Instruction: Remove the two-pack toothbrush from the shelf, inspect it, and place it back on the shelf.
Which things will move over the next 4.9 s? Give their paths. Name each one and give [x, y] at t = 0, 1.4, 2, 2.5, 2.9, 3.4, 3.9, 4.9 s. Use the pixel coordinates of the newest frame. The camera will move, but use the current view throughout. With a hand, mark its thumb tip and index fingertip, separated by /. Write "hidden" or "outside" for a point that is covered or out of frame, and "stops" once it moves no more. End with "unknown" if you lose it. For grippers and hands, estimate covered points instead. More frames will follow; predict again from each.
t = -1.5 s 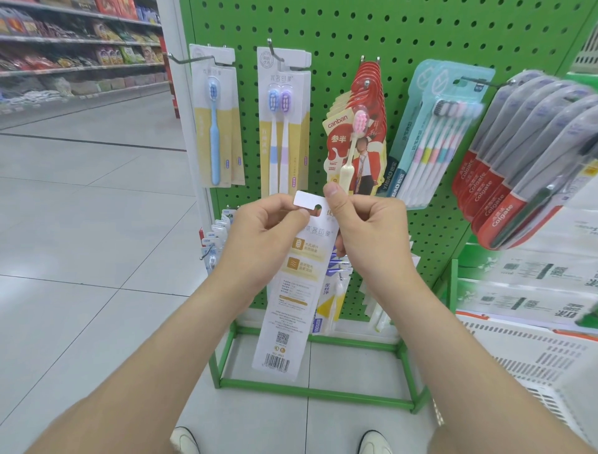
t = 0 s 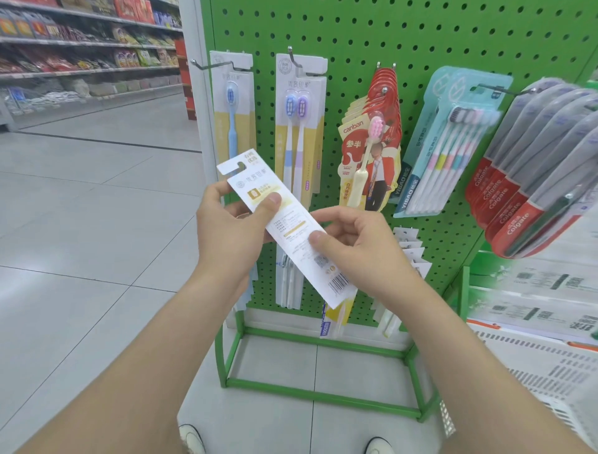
two-pack of toothbrushes on white and yellow card: [286, 227] [265, 218] [276, 230] [298, 255] [296, 258] [296, 199] [296, 157] [302, 149]
two-pack of toothbrushes on white and yellow card: [295, 136] [295, 136] [295, 136] [295, 136] [295, 136] [295, 136] [289, 141] [278, 151]
left hand: [276, 199]/[248, 184] [272, 181]/[260, 197] [267, 180]/[278, 197] [278, 195]/[300, 205] [292, 194]/[310, 205] [268, 145]/[292, 152] [253, 122]/[266, 115] [278, 138]/[282, 140]
right hand: [315, 234]/[308, 218] [305, 237]/[293, 251] [306, 241]/[295, 239] [308, 232]/[302, 221] [330, 207]/[322, 204] [320, 194]/[308, 178] [319, 139]/[319, 123] [327, 152]/[332, 134]

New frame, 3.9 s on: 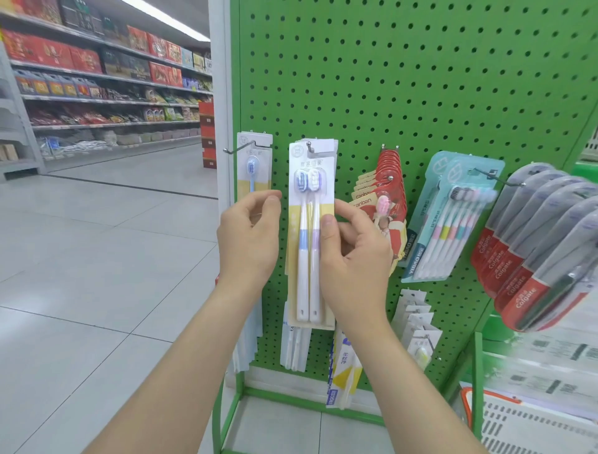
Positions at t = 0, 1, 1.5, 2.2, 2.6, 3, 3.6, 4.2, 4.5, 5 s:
two-pack of toothbrushes on white and yellow card: [311, 234] [316, 227] [313, 226] [308, 221] stops
two-pack of toothbrushes on white and yellow card: [303, 216] [293, 223] [274, 228] [310, 263] [325, 298] [317, 330] [301, 343] [324, 321] [320, 335] [348, 286]
left hand: [272, 199]/[284, 192] [293, 210]/[296, 211] [262, 230]/[266, 231] [284, 256]/[292, 269] [313, 270]/[312, 291] [312, 257]/[325, 273] [308, 257]/[326, 271] [326, 276]/[340, 295] [330, 277]/[347, 299] [326, 282]/[345, 295]
right hand: [331, 218]/[332, 202] [338, 227]/[343, 212] [335, 237]/[343, 215] [344, 257]/[335, 241] [364, 262]/[348, 250] [347, 279]/[335, 289] [340, 263]/[330, 290] [351, 259]/[339, 271] [353, 263]/[341, 283] [359, 260]/[355, 283]

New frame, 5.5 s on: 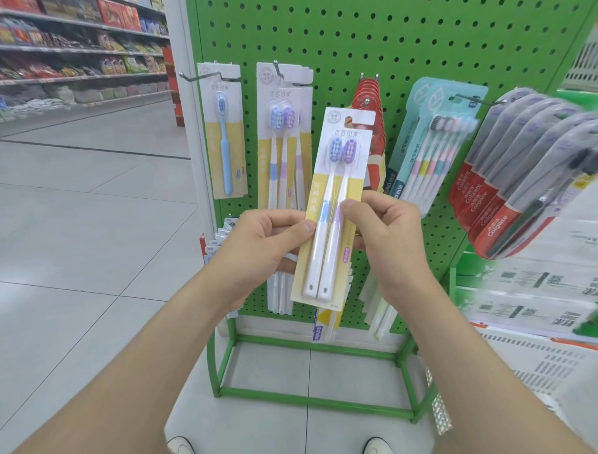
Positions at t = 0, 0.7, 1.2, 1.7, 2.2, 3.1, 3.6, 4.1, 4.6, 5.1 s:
two-pack of toothbrushes on white and yellow card: [334, 208] [337, 204] [325, 221] [304, 215] [307, 209] [315, 200] [316, 212] [306, 227] [311, 243] [298, 259]
left hand: [308, 226]/[323, 232] [318, 283]/[330, 233] [331, 251]/[309, 237] [300, 245]/[318, 212] [311, 229]/[311, 200] [301, 211]/[310, 208] [304, 220]/[312, 217] [303, 206]/[312, 211] [306, 216]/[317, 229] [302, 215]/[321, 238]
right hand: [345, 201]/[336, 215] [354, 202]/[342, 217] [334, 222]/[331, 236] [320, 228]/[336, 214] [323, 231]/[327, 218] [330, 227]/[325, 225] [328, 233]/[332, 232] [317, 243]/[322, 237] [332, 215]/[328, 216] [350, 206]/[334, 215]

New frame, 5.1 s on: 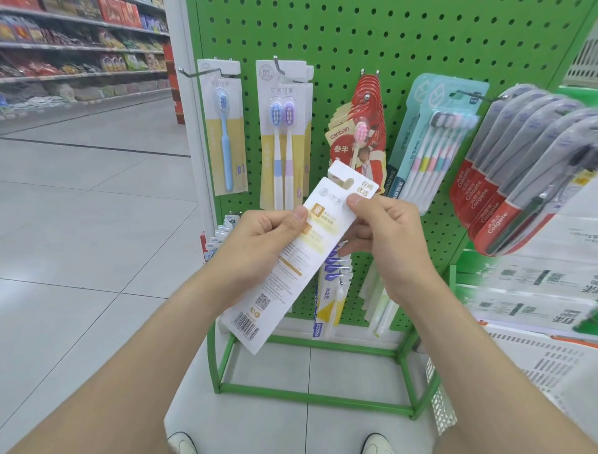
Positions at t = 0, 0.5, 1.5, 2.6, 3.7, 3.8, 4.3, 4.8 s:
two-pack of toothbrushes on white and yellow card: [283, 145] [283, 145] [283, 145] [270, 152] [281, 155] [278, 149] [280, 157] [271, 153]
two-pack of toothbrushes on white and yellow card: [297, 256] [303, 263] [257, 232] [227, 133] [305, 149] [300, 148] [300, 144] [299, 140]
left hand: [302, 211]/[321, 235] [300, 243]/[332, 225] [237, 136]/[250, 143] [237, 40]/[251, 42] [249, 65]/[273, 71] [244, 56]/[262, 58] [256, 55]/[268, 58] [259, 54]/[259, 63]
right hand: [350, 202]/[334, 212] [316, 217]/[339, 201] [310, 162]/[300, 153] [305, 66]/[271, 37] [293, 64]/[274, 54] [288, 61]/[280, 54] [285, 65]/[274, 54] [296, 60]/[280, 51]

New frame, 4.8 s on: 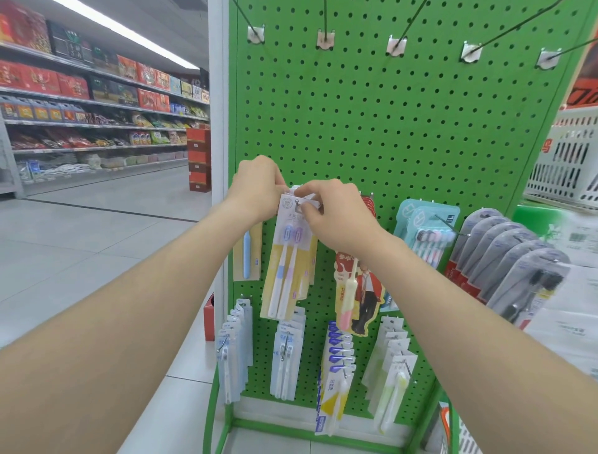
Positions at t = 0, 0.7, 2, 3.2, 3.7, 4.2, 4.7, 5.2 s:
two-pack of toothbrushes on white and yellow card: [311, 251] [256, 303] [325, 363] [318, 358] [336, 347] [356, 339] [358, 336] [344, 320]
left hand: [283, 188]/[283, 197] [253, 218]/[249, 212] [332, 304]/[321, 332] [319, 326]/[331, 320] [346, 372]/[346, 324] [322, 347]/[328, 332] [343, 390]/[338, 344] [320, 349]/[337, 340]
right hand: [311, 199]/[299, 189] [312, 266]/[298, 252] [376, 302]/[356, 310] [349, 319]/[336, 324] [364, 312]/[353, 329] [375, 326]/[364, 324] [369, 330]/[368, 320] [341, 343]/[344, 323]

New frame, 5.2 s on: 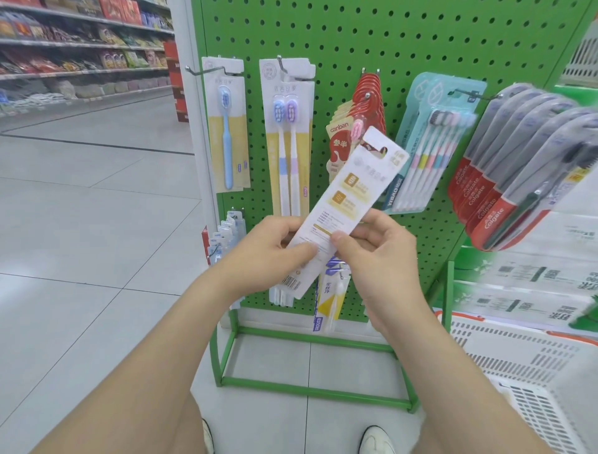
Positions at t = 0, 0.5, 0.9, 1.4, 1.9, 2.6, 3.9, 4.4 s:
two-pack of toothbrushes on white and yellow card: [340, 212] [318, 226] [321, 240] [292, 269] [291, 278] [286, 266] [326, 228] [325, 234]
left hand: [313, 243]/[331, 234] [308, 212]/[313, 210] [310, 206]/[310, 220] [304, 209]/[315, 216] [304, 208]/[320, 213] [321, 249]/[312, 224] [303, 256]/[314, 236] [301, 238]/[313, 239]
right hand: [336, 235]/[340, 214] [327, 240]/[324, 214] [338, 218]/[332, 217] [329, 221]/[329, 233] [332, 225]/[326, 229] [345, 221]/[341, 213] [331, 221]/[341, 204] [336, 217]/[338, 197]

